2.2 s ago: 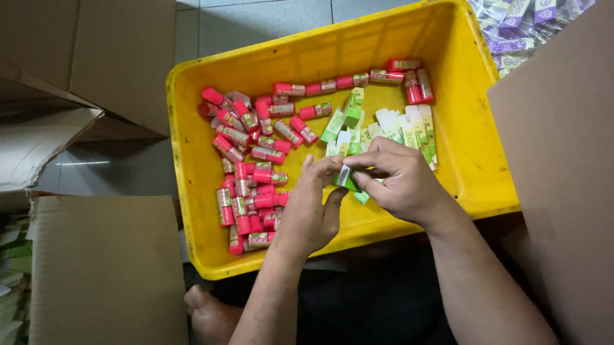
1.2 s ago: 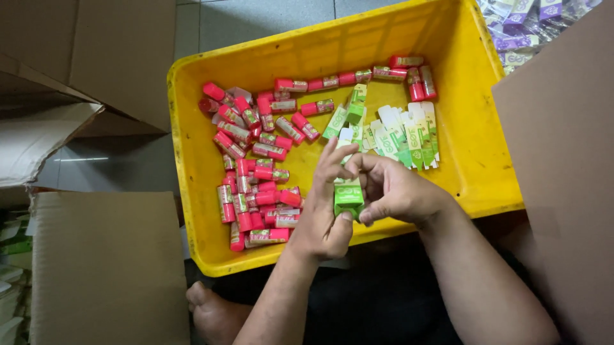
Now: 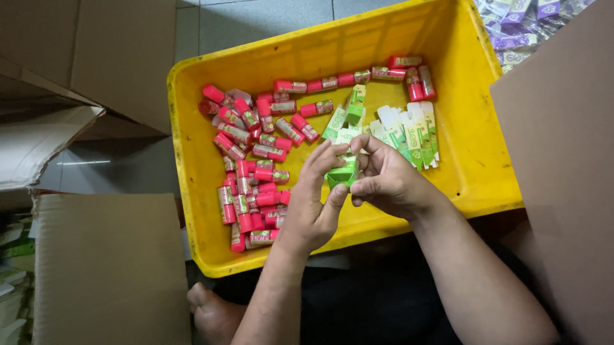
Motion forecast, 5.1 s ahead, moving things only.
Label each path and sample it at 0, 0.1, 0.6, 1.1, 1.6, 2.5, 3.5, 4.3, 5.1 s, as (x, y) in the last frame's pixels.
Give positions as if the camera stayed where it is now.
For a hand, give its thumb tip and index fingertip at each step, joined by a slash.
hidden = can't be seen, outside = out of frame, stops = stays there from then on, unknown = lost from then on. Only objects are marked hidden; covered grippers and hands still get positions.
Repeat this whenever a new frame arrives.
green and white small carton: (342, 168) (345, 170) (327, 142) (349, 159) (353, 155) stops
green and white small carton: hidden hidden hidden hidden (421, 128) (408, 132) (434, 265) outside (530, 336)
yellow plastic bin: (342, 137) (342, 137) (342, 137) (342, 137) (342, 137) (342, 137) (334, 128) (339, 126) (342, 119)
left hand: (344, 185)/(348, 163) (349, 189)/(349, 164) (326, 178)/(320, 159) (332, 173)/(319, 154) (336, 184)/(323, 167) (329, 180)/(326, 154) (328, 241)/(330, 236) (333, 237)/(334, 227) (335, 232)/(331, 208)
right hand: (351, 190)/(352, 149) (354, 191)/(353, 149) (344, 204)/(323, 167) (355, 156)/(364, 136) (397, 153)/(425, 134) (387, 153)/(406, 144) (438, 283)/(459, 240) outside (498, 327)/(533, 290)

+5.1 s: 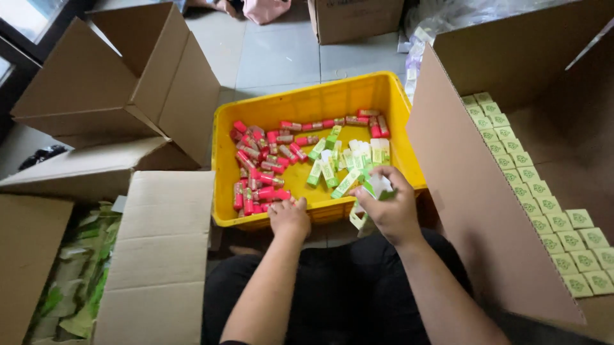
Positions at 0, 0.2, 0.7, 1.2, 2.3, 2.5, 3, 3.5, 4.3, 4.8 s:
green and white small carton: (369, 199) (367, 186) (341, 185) (327, 172) (305, 156) (307, 157) (310, 161) (306, 160) (307, 166) (294, 145)
yellow plastic bin: (315, 149) (318, 149) (307, 150) (312, 162) (307, 151) stops
left hand: (302, 212)/(302, 201) (305, 216)/(303, 203) (309, 206)/(311, 202) (314, 216)/(308, 195) (313, 166)/(304, 152) (314, 169)/(307, 155) (317, 174)/(305, 160) (312, 169)/(305, 157) (308, 177)/(303, 162) (304, 167)/(301, 145)
right hand: (353, 194)/(366, 174) (349, 172)/(366, 153) (357, 161)/(355, 151) (335, 156)/(331, 144) (310, 159)/(307, 157) (315, 155)/(307, 155) (312, 160)/(313, 155) (313, 161)/(313, 161) (312, 167)/(305, 156) (308, 171)/(313, 165)

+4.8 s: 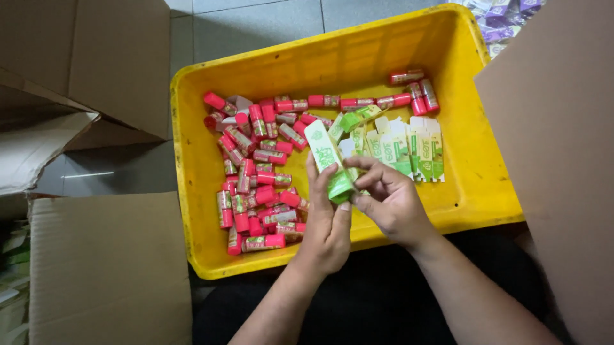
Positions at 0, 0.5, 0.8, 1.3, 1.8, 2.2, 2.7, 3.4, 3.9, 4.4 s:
green and white small carton: (328, 161) (359, 174) (355, 174) (348, 170) (338, 199) (335, 200) (341, 213) (341, 213) (341, 213) hidden
green and white small carton: hidden hidden hidden hidden hidden (423, 148) (387, 137) (352, 182) stops
left hand: (348, 202)/(341, 163) (358, 221)/(365, 186) (363, 217)/(343, 192) (336, 183)/(343, 168) (341, 205)/(330, 189) (338, 204)/(328, 187) (338, 191)/(328, 152) (352, 196)/(342, 168) (351, 195)/(343, 164) (357, 194)/(356, 180)
right hand: (350, 200)/(360, 192) (365, 223)/(361, 173) (358, 217)/(346, 181) (353, 176)/(355, 145) (404, 155)/(436, 140) (409, 163)/(440, 141) (383, 157)/(391, 138) (360, 188)/(356, 167) (353, 179)/(372, 166) (363, 175)/(352, 175)

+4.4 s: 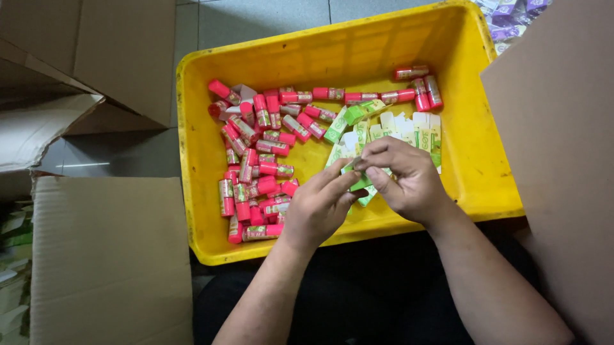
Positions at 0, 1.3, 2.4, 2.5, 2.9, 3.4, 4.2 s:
green and white small carton: (359, 176) (345, 176) (348, 172) (348, 172) (351, 177) (348, 173) (361, 210)
left hand: (362, 187)/(362, 173) (348, 202)/(352, 156) (350, 202)/(356, 163) (352, 203)/(354, 160) (355, 203)/(354, 165) (363, 205)/(342, 171) (339, 183)/(325, 167)
right hand: (370, 167)/(359, 167) (353, 209)/(368, 181) (356, 206)/(353, 162) (361, 203)/(354, 161) (366, 197)/(358, 155) (351, 200)/(339, 179) (383, 149)/(387, 147)

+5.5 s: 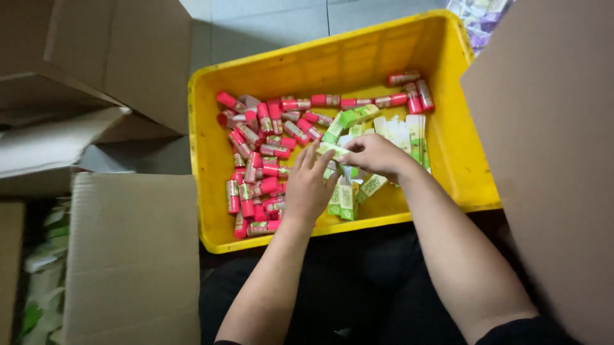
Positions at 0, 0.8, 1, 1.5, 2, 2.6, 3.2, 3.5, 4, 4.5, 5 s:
green and white small carton: (336, 152) (377, 170) (381, 171) (367, 174) (342, 147) (337, 138) (343, 142) (344, 142) (340, 143) (329, 107) (339, 121)
left hand: (337, 173)/(333, 150) (360, 172)/(327, 145) (354, 166)/(325, 139) (349, 180)/(337, 146) (349, 171)/(332, 143) (349, 176)/(343, 159) (343, 178)/(335, 159) (343, 174)/(348, 165) (341, 181)/(341, 157) (348, 171)/(342, 136) (344, 172)/(338, 144)
right hand: (340, 163)/(341, 154) (344, 162)/(345, 144) (352, 165)/(340, 150) (341, 169)/(334, 155) (355, 153)/(362, 146) (357, 158)/(344, 145) (358, 160)/(356, 161) (355, 163)/(355, 154) (349, 168)/(340, 155) (355, 157)/(366, 152) (352, 180)/(362, 159)

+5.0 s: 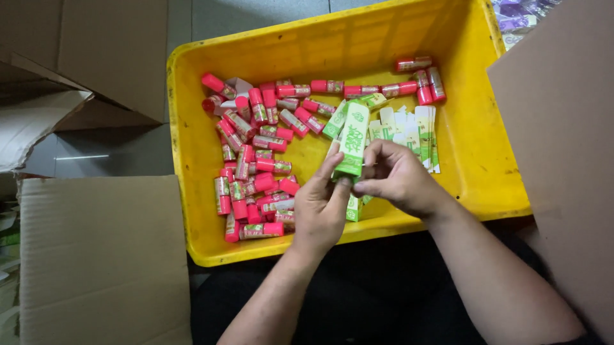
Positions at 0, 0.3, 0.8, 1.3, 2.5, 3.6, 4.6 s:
green and white small carton: (352, 142) (363, 150) (365, 161) (346, 147) (378, 204) stops
green and white small carton: hidden hidden hidden (426, 134) (429, 142) (342, 166) (348, 164)
left hand: (350, 184)/(343, 153) (363, 188)/(359, 158) (369, 205)/(354, 172) (326, 171)/(323, 151) (339, 171)/(335, 157) (347, 171)/(338, 146) (344, 179)/(349, 164)
right hand: (358, 190)/(369, 165) (375, 193)/(375, 150) (372, 194)/(362, 151) (355, 149)/(382, 102) (436, 130)/(444, 129) (344, 173)/(348, 153) (360, 160)/(363, 138)

